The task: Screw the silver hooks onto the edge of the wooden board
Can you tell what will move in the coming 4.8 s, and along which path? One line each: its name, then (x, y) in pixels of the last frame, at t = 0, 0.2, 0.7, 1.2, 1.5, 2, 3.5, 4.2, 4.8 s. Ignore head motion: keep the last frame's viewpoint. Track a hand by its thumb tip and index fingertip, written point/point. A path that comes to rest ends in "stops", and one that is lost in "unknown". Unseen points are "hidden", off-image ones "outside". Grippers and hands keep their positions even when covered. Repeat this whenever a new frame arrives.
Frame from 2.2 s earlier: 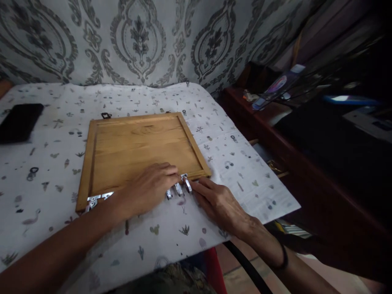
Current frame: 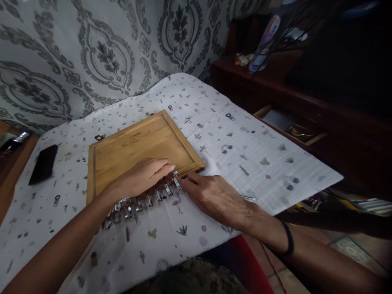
yellow and black screwdriver: (246, 198) (247, 198) (247, 198) (247, 197) (247, 198) (248, 198) (191, 173) (183, 171) (196, 138)
left hand: (176, 166)/(164, 179) (176, 169)/(163, 178) (183, 171)/(164, 177) (174, 173)/(174, 177) (171, 173)/(172, 180) (175, 174)/(171, 177) (156, 181)/(172, 184) (163, 183)/(171, 187) (158, 180)/(173, 185)
right hand: (190, 185)/(179, 183) (190, 185)/(179, 184) (189, 186)/(179, 183) (187, 188)/(180, 185) (188, 187)/(178, 184) (187, 186)/(178, 183) (179, 174)/(176, 175) (171, 172)/(173, 179) (185, 110)/(192, 135)

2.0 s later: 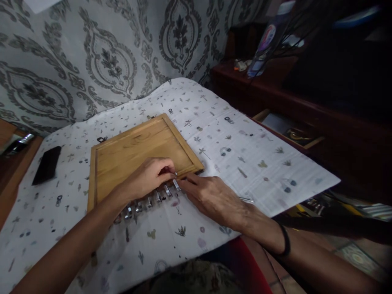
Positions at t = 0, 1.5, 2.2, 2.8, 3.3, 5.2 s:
yellow and black screwdriver: (245, 199) (190, 175) (182, 173) (193, 140) (164, 140) (145, 158)
left hand: (174, 175)/(170, 178) (155, 182)/(171, 185) (163, 184)/(170, 188) (158, 181)/(172, 186) (163, 185)/(171, 189) (164, 185)/(174, 187)
right hand: (186, 188)/(177, 185) (178, 176)/(175, 177) (170, 173)/(173, 181) (182, 114)/(189, 137) (145, 102)/(165, 132) (124, 139)/(151, 160)

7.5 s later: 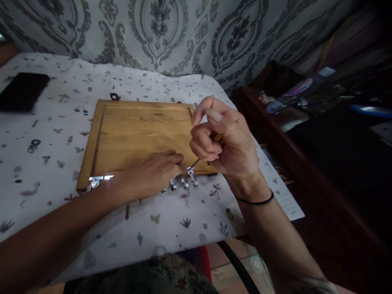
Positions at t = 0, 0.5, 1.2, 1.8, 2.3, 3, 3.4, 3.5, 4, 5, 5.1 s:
yellow and black screwdriver: (215, 140) (221, 145) (212, 148) (214, 150) (218, 149) (218, 151) (215, 150) (215, 149) (212, 151) (215, 148) (217, 150)
right hand: (204, 106)/(203, 124) (248, 93)/(234, 122) (227, 126)/(218, 123) (220, 141)/(223, 128) (223, 138)/(227, 130) (218, 144)/(229, 122) (221, 144)/(233, 118) (221, 144)/(232, 117) (206, 148)/(224, 145) (215, 142)/(224, 134) (217, 141)/(222, 138)

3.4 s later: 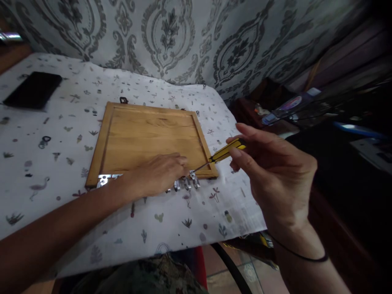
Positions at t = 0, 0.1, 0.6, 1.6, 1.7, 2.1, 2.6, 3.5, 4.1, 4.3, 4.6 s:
yellow and black screwdriver: (220, 154) (221, 153) (218, 155) (221, 153) (223, 155) (229, 155) (235, 155) (236, 155) (231, 153) (231, 152) (227, 152)
left hand: (182, 175)/(186, 182) (182, 175)/(186, 181) (183, 174)/(184, 182) (181, 173)/(185, 181) (181, 173)/(187, 180) (187, 173)/(189, 174) (187, 188)/(183, 175) (191, 192)/(188, 173) (193, 192)/(186, 178) stops
right hand: (226, 149)/(237, 128) (226, 149)/(237, 127) (213, 152)/(228, 150) (222, 148)/(228, 141) (224, 147)/(227, 144) (234, 145)/(229, 147) (241, 144)/(231, 148) (245, 143)/(232, 149) (239, 142)/(230, 147) (236, 141)/(229, 145) (228, 141)/(224, 138)

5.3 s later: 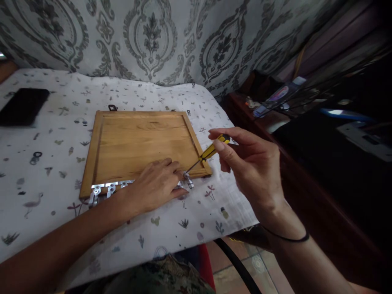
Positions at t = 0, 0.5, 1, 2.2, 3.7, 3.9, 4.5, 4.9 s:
yellow and black screwdriver: (208, 153) (206, 154) (205, 155) (213, 157) (216, 158) (214, 158) (209, 155) (205, 150)
left hand: (186, 192)/(180, 180) (186, 193)/(179, 181) (186, 192)/(180, 181) (193, 188)/(182, 174) stops
right hand: (209, 141)/(211, 135) (201, 143)/(217, 137) (205, 147)/(209, 139) (214, 147)/(217, 140) (216, 151)/(219, 143) (216, 151)/(219, 142) (213, 145)/(212, 135) (213, 133)/(205, 134)

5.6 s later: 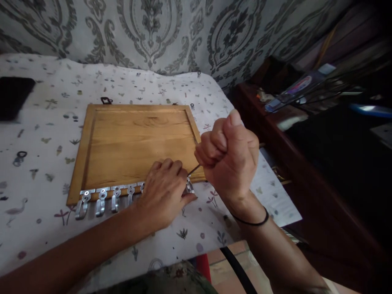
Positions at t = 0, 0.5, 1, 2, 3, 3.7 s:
yellow and black screwdriver: (197, 167) (191, 176) (204, 161) (215, 168) (214, 166) (210, 165)
right hand: (231, 99)/(226, 152) (220, 121)/(224, 167) (229, 118)/(212, 146) (239, 140)/(216, 137) (213, 151)/(223, 147) (213, 156)/(219, 143)

